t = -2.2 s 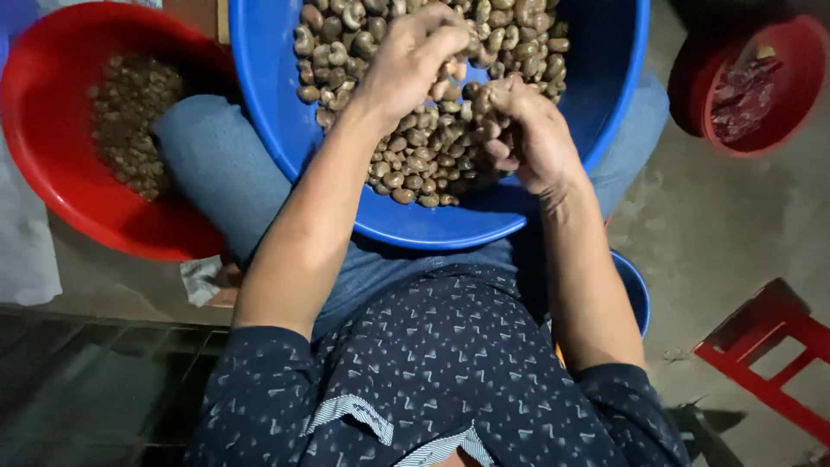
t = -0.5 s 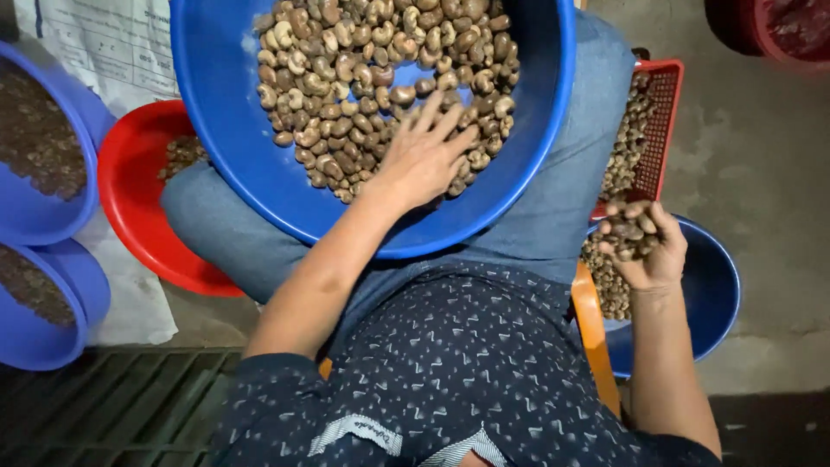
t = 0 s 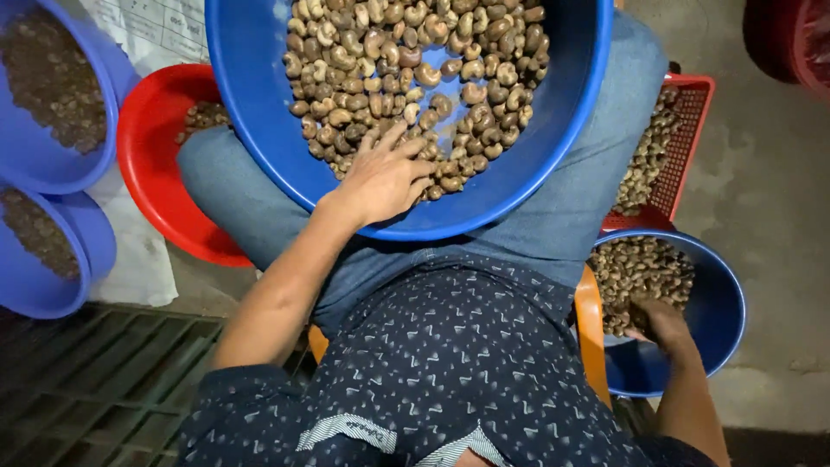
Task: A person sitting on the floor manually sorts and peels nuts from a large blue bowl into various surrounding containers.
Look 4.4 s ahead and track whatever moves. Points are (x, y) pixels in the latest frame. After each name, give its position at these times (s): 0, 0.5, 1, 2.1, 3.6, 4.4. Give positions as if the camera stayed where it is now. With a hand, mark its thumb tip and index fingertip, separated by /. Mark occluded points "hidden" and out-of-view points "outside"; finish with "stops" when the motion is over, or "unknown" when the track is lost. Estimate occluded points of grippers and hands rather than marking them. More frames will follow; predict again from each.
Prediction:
left hand: (426, 184)/(426, 178) (462, 116)/(496, 84) (482, 101)/(515, 75) (452, 85)/(461, 68) (464, 93)/(469, 86) (455, 66)/(462, 63)
right hand: (639, 298)/(632, 309) (629, 281)/(646, 269) (640, 157)/(653, 134) (531, 64)/(529, 41) (504, 123)/(530, 99) (519, 67)/(513, 64)

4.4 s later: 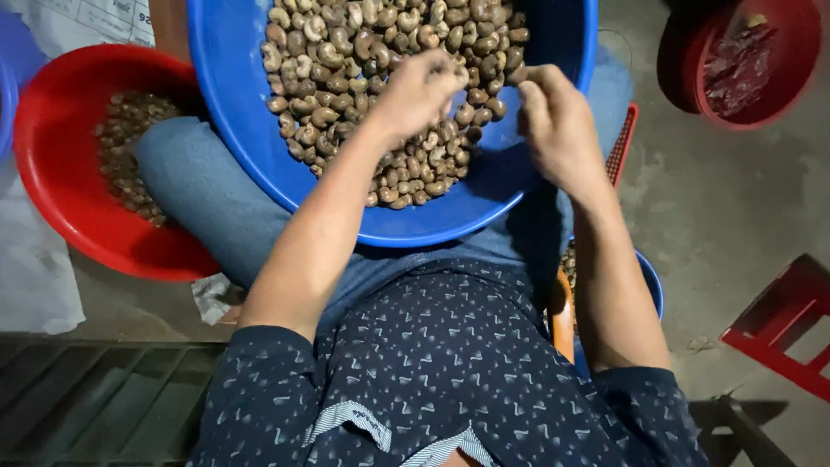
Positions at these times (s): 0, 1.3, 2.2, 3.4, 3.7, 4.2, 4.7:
handful of brown cashew nuts: hidden (518, 81) (505, 62) (482, 67) (485, 64) hidden hidden
left hand: (456, 83)/(460, 81) (454, 87)/(455, 78) (445, 49)/(445, 6) (409, 31)/(424, 26) (361, 0)/(374, 0) (390, 2)/(387, 8) (407, 25)/(399, 1)
right hand: (527, 89)/(518, 86) (526, 31)/(505, 47) (523, 28)/(500, 23) (502, 19)/(462, 28) outside (469, 15)/outside (488, 23)/outside

